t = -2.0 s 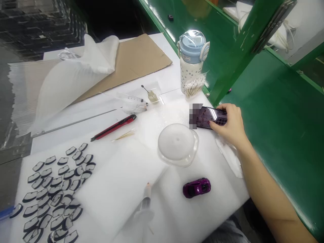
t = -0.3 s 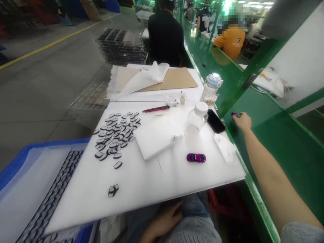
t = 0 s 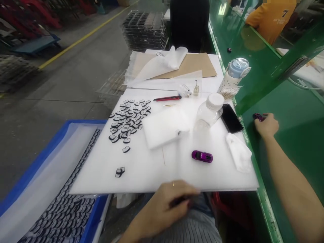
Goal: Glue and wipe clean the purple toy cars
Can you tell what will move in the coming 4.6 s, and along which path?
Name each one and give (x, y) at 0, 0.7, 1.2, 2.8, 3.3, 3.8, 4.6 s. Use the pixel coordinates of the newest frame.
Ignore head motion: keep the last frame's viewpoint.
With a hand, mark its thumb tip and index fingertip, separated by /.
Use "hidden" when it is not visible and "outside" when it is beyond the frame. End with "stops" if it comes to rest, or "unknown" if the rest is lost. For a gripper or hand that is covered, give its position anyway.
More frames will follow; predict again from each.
purple toy car: (260, 117) (186, 173) (190, 186) (189, 184) (191, 185) (188, 186) (184, 172)
clear glue syringe: (182, 132) (184, 130) (215, 168) (212, 204) (214, 207) (194, 170) (173, 133)
left hand: (190, 204)/(201, 196) (183, 196)/(187, 176) (186, 195)/(188, 177) (189, 194)/(187, 176) (190, 194)/(187, 177) (189, 196)/(186, 179) (182, 180)/(188, 167)
right hand: (257, 120)/(264, 116) (185, 144)/(184, 133) (195, 165)/(194, 161) (191, 190)/(206, 208) (190, 196)/(206, 216) unknown

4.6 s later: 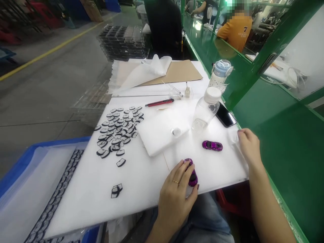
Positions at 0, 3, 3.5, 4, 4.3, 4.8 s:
white wiping cloth: (236, 140) hidden (243, 152) (216, 181) (183, 181) (189, 187)
black-edged toy car window: (119, 189) (114, 190) (129, 189) (181, 183) (180, 186) (181, 186)
left hand: (190, 182)/(194, 166) (118, 190)/(113, 188) (134, 193)/(131, 183) (180, 184)/(184, 176) (181, 185)/(184, 176) (183, 187)/(186, 179)

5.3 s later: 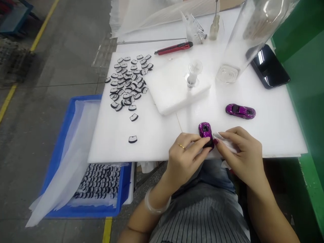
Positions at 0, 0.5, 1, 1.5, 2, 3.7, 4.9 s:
purple toy car: (206, 136) (205, 135) (205, 136) (205, 139) (207, 139) outside hidden
purple toy car: (240, 111) (240, 111) (240, 111) (240, 111) (240, 111) (214, 139) (215, 139)
clear glue syringe: (193, 74) (193, 74) (193, 74) (193, 74) (193, 74) hidden (288, 159)
white wiping cloth: (225, 141) (222, 140) (221, 142) (217, 142) (269, 128) stops
left hand: (208, 146)/(211, 139) (203, 141)/(206, 132) (204, 142)/(207, 131) (210, 149)/(209, 130) (195, 132)/(205, 124) (218, 150)/(218, 131) (219, 151)/(217, 131)
right hand: (217, 140)/(216, 136) (215, 140)/(215, 135) (215, 140)/(215, 138) (223, 144)/(222, 142) (209, 140)/(217, 125) unknown

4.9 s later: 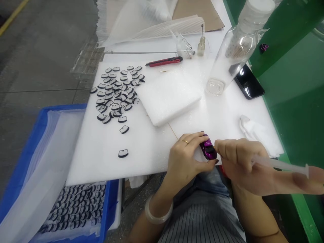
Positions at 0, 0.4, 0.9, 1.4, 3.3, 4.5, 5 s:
clear glue syringe: (268, 163) (261, 159) (221, 104) stops
white wiping cloth: (255, 132) (255, 132) (255, 132) (255, 132) (240, 155) (292, 94) (268, 90)
clear bottle with white cap: (237, 49) (237, 49) (237, 49) (237, 49) (237, 49) (237, 49) (262, 47)
wooden toothpick: (173, 131) (173, 131) (173, 131) (194, 155) (183, 131) stops

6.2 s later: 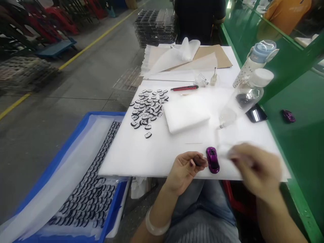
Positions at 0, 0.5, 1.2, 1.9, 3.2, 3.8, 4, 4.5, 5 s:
purple toy car: (213, 160) (213, 160) (213, 159) (212, 158) (215, 160) (215, 160) (216, 160) (313, 195) outside
purple toy car: (288, 116) (288, 116) (288, 116) (288, 116) (288, 116) (288, 116) (288, 116) (288, 116) (229, 154)
white wiping cloth: (239, 138) (219, 167) (229, 166) (220, 164) (246, 139) stops
black-edged toy car window: (198, 161) (203, 165) (213, 164) hidden (216, 166) (216, 165) (217, 166) hidden hidden
left hand: (197, 162)/(202, 158) (203, 167)/(205, 162) (212, 164)/(215, 156) (212, 171)/(217, 152) (209, 160)/(214, 151) (210, 165)/(215, 151) (207, 162)/(210, 147) (200, 160)/(205, 155) (207, 165)/(211, 144)

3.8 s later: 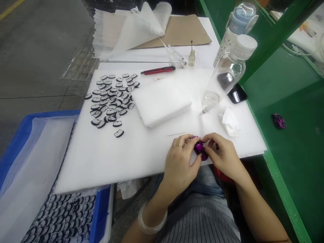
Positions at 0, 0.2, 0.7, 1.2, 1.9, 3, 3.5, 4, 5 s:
purple toy car: (199, 148) (201, 149) (282, 160) (305, 189) stops
purple toy car: (278, 121) (278, 121) (278, 121) (212, 141) (199, 158) (198, 153) (198, 153) (198, 152) (197, 154)
clear glue syringe: (208, 108) (208, 108) (208, 108) (208, 108) (236, 126) (243, 144) (233, 148) (249, 159) (250, 110)
left hand: (197, 153)/(200, 139) (192, 151)/(195, 135) (184, 151)/(189, 145) (193, 154)/(195, 132) (204, 166)/(203, 146) (202, 162)/(202, 145) (203, 161)/(201, 144) stops
right hand: (206, 146)/(203, 143) (198, 150)/(199, 139) (284, 145)/(298, 144) (227, 141)/(224, 130) (215, 130)/(210, 131) (277, 141)/(235, 158) (233, 156)/(221, 156) (293, 168)/(233, 166) (223, 107)/(228, 124)

